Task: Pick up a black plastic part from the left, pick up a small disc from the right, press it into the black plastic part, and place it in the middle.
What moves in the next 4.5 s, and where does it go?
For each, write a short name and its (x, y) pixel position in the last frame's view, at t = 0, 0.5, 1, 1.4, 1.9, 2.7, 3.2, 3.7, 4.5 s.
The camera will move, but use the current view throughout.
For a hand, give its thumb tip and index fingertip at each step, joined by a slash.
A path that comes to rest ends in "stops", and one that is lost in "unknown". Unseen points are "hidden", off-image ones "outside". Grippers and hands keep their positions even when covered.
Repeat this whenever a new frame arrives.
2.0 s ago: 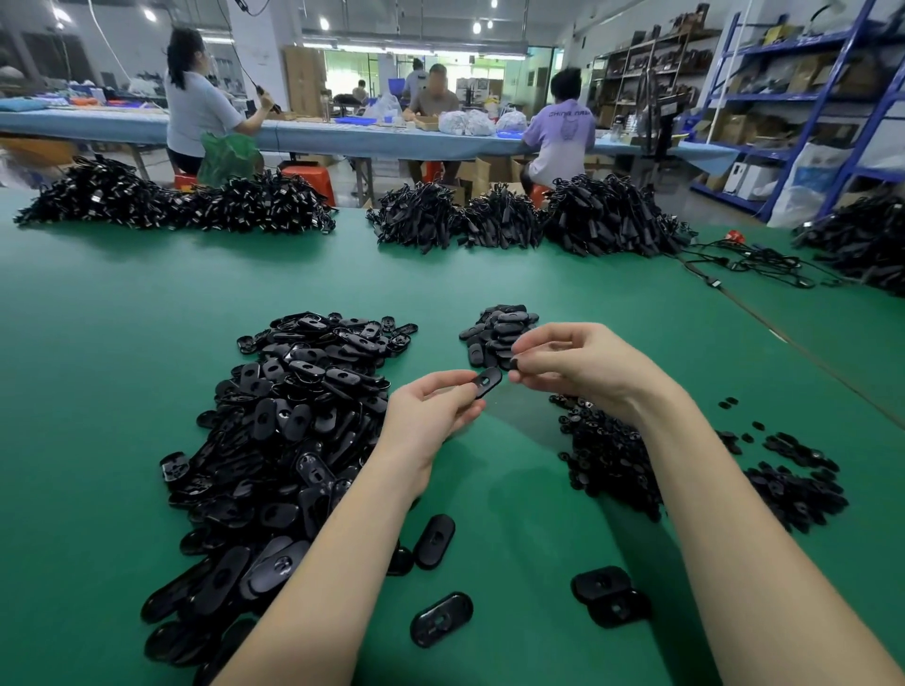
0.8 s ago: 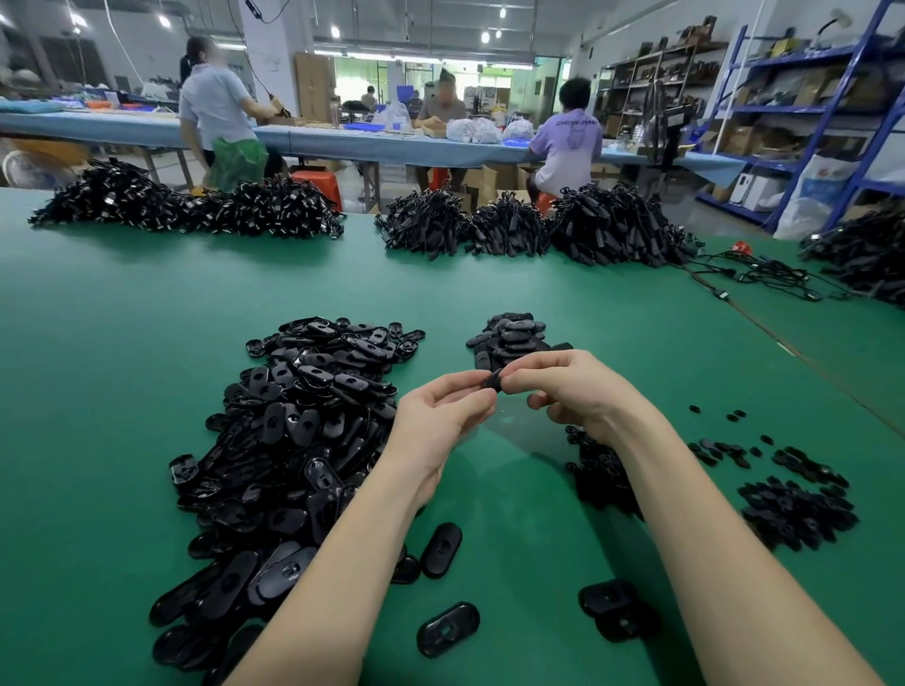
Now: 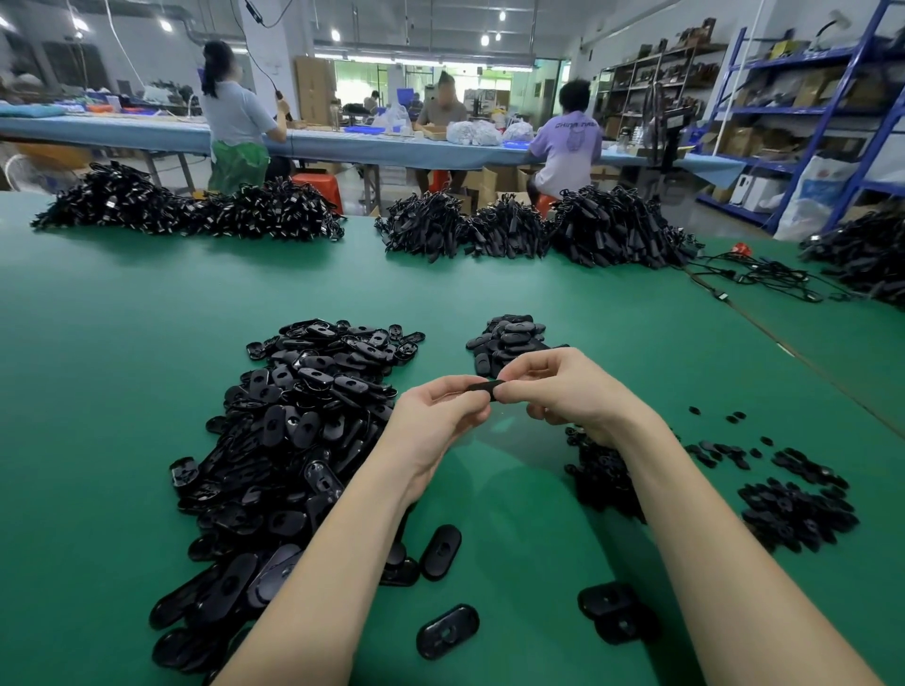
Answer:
black oval plastic part: (485, 388) (481, 394) (483, 394) (495, 403) (492, 361) (485, 368) stops
black oval plastic part: hidden hidden hidden hidden hidden hidden (429, 358) (428, 351) (517, 407)
left hand: (488, 401)/(489, 389) (483, 406)/(484, 394) (487, 406)/(489, 393) (499, 415)/(498, 400) (505, 354)/(478, 366) (436, 364)/(416, 364) (412, 366)/(431, 344) (424, 365)/(421, 347) (526, 423)/(534, 420)
right hand: (491, 396)/(500, 390) (490, 401)/(500, 398) (493, 403)/(507, 401) (505, 392)/(507, 390) (531, 367)/(526, 375) (512, 395)/(512, 401) (512, 396)/(512, 404) (512, 398)/(512, 406) (518, 398)/(526, 396)

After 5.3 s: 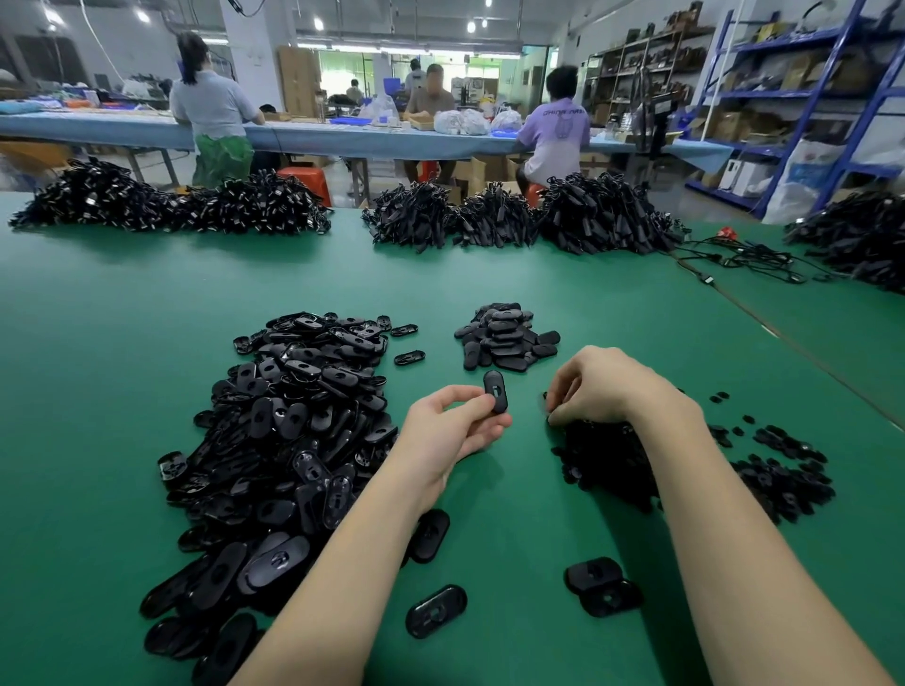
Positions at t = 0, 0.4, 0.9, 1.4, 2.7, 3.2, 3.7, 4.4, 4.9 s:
black oval plastic part: (495, 392) (474, 389) (478, 380) (475, 370) (471, 383) (469, 387) (483, 386) (507, 310) hidden
small black disc: hidden (501, 385) (489, 370) (487, 365) hidden hidden hidden hidden hidden
black oval plastic part: (409, 358) (409, 358) (409, 358) (409, 358) (409, 358) (409, 358) (409, 358) (409, 358) (429, 355)
left hand: (492, 400)/(492, 398) (485, 396)/(473, 389) (465, 377)/(466, 364) (472, 385)/(460, 381) (474, 395)/(472, 381) (471, 398)/(467, 387) (482, 398)/(483, 383) (496, 307)/(494, 306) (436, 352)/(434, 333)
right hand: (550, 422)/(542, 411) (500, 390)/(505, 386) (496, 375)/(484, 366) (489, 372)/(490, 366) (474, 392)/(483, 383) (479, 392)/(486, 388) (492, 383)/(492, 374) (516, 375)/(517, 381) (513, 379)/(513, 385)

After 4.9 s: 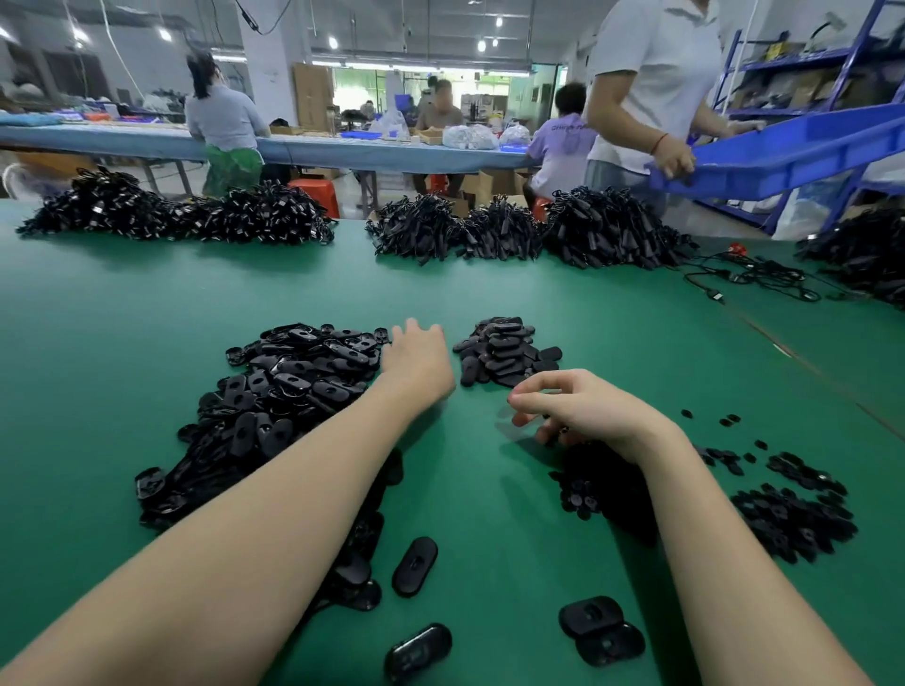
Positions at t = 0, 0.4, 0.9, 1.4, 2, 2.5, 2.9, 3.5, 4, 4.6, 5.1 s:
black oval plastic part: (423, 370) (441, 368) (467, 366) (477, 423) (473, 409) (471, 396) (469, 396) (466, 392) (464, 391) stops
left hand: (432, 367)/(431, 347) (410, 375)/(427, 371) (464, 366)/(480, 346) (470, 424)/(465, 406) (472, 429)/(474, 404) (464, 402)/(456, 388) (469, 408)/(461, 387) (471, 405)/(457, 388) (472, 404)/(456, 390) (466, 405)/(451, 387) (463, 406)/(449, 388)
right hand: (510, 398)/(511, 403) (505, 404)/(506, 408) (505, 399)/(504, 403) (542, 414)/(538, 418) (544, 427)/(537, 424) (490, 389)/(478, 388) (487, 399)/(484, 397) (475, 397)/(475, 392) (475, 393)/(473, 388) stops

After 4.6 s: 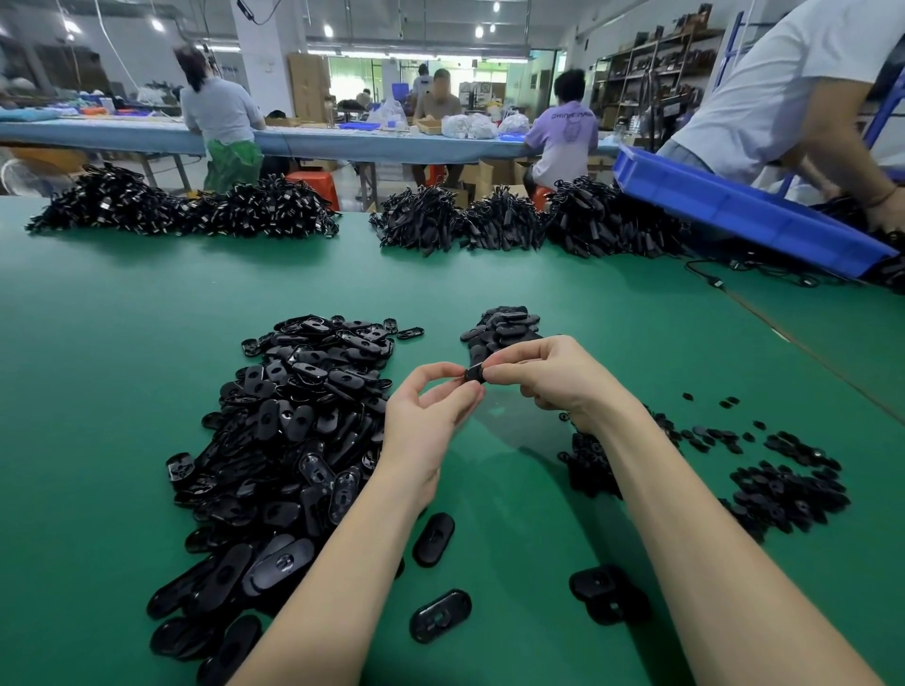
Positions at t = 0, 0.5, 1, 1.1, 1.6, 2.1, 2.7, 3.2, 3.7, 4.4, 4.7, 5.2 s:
black oval plastic part: (475, 373) (470, 377) (472, 373) (471, 372) (469, 374) (470, 377) (467, 381) (467, 391) (498, 368) (503, 375) stops
black oval plastic part: (410, 334) (410, 334) (410, 334) (410, 334) (410, 334) (410, 334) (410, 334) (410, 334) (410, 334) (410, 334) (430, 337) (466, 342)
left hand: (477, 390)/(464, 373) (475, 390)/(461, 374) (471, 383)/(459, 368) (470, 383)/(458, 368) (470, 385)/(460, 367) (468, 391)/(460, 371) (468, 394)/(463, 377) (474, 403)/(467, 390) (501, 372)/(501, 358) (461, 354)/(459, 351) (425, 349)/(424, 338) (457, 347)/(458, 336)
right hand: (484, 374)/(485, 370) (480, 375)/(484, 369) (483, 381)/(481, 372) (484, 384)/(480, 370) (478, 376)/(480, 373) (478, 380)/(486, 370) (475, 384)/(480, 379) (479, 399)/(486, 392) (527, 362)/(527, 363) (519, 371)/(519, 375) (510, 379)/(510, 383) (530, 373)/(528, 381)

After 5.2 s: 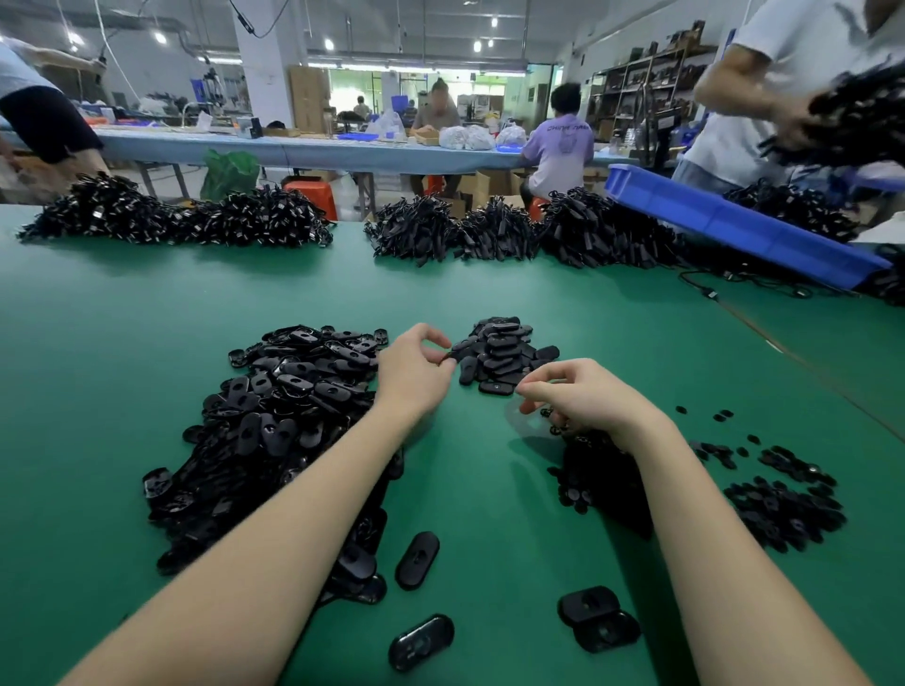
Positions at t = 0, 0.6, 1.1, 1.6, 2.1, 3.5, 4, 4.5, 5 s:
black oval plastic part: (455, 354) (482, 413) (463, 397) (470, 390) (469, 385) (467, 384) (461, 386) (456, 389) (458, 394)
small black disc: hidden hidden (501, 385) (483, 387) (484, 380) hidden hidden hidden hidden
left hand: (447, 359)/(447, 347) (483, 418)/(485, 400) (472, 414)/(465, 377) (455, 380)/(455, 380) (457, 385)/(449, 387) (460, 391)/(460, 385) (462, 398)/(458, 386) (457, 398)/(451, 388) (463, 407)/(457, 396)
right hand: (520, 386)/(519, 394) (552, 424)/(554, 405) (505, 393)/(499, 385) (488, 394)/(484, 388) (488, 386)/(485, 377) (468, 389)/(479, 377) (462, 399)/(473, 389) (463, 393)/(469, 389) (467, 403)/(476, 401)

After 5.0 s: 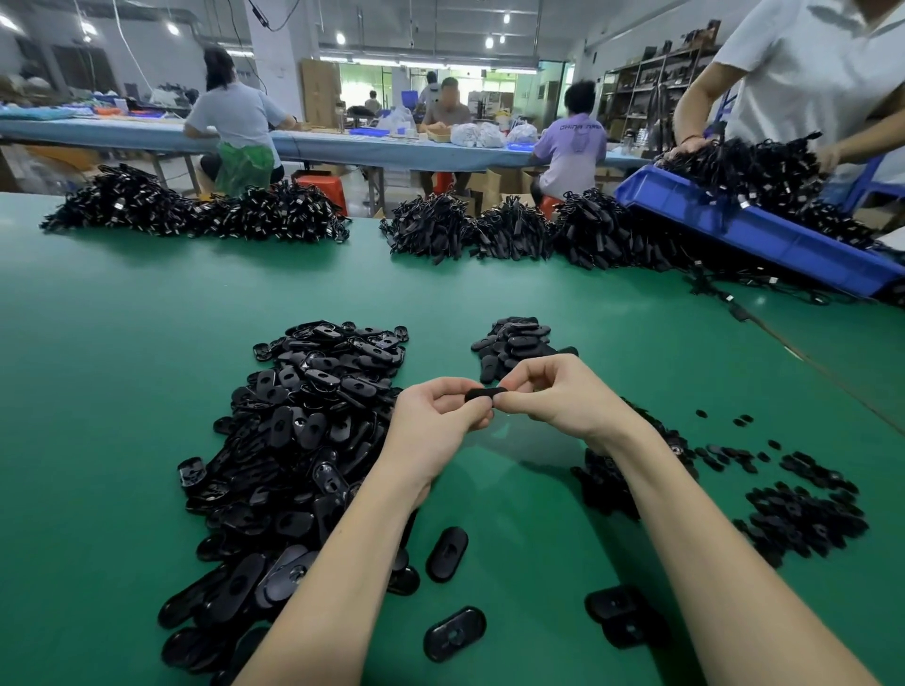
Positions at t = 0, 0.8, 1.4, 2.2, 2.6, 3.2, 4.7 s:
black oval plastic part: (485, 393) (486, 405) (490, 411) (528, 341) (525, 329) hidden hidden
left hand: (488, 406)/(482, 394) (495, 416)/(494, 402) (496, 421)/(499, 404) (526, 345)/(521, 345) (524, 327)/(517, 321) (440, 429)/(443, 410) (505, 413)/(507, 397)
right hand: (492, 402)/(501, 400) (498, 412)/(506, 408) (503, 416)/(508, 410) (533, 386)/(538, 397) (535, 387)/(539, 397) (514, 406)/(517, 412) (574, 404)/(569, 401)

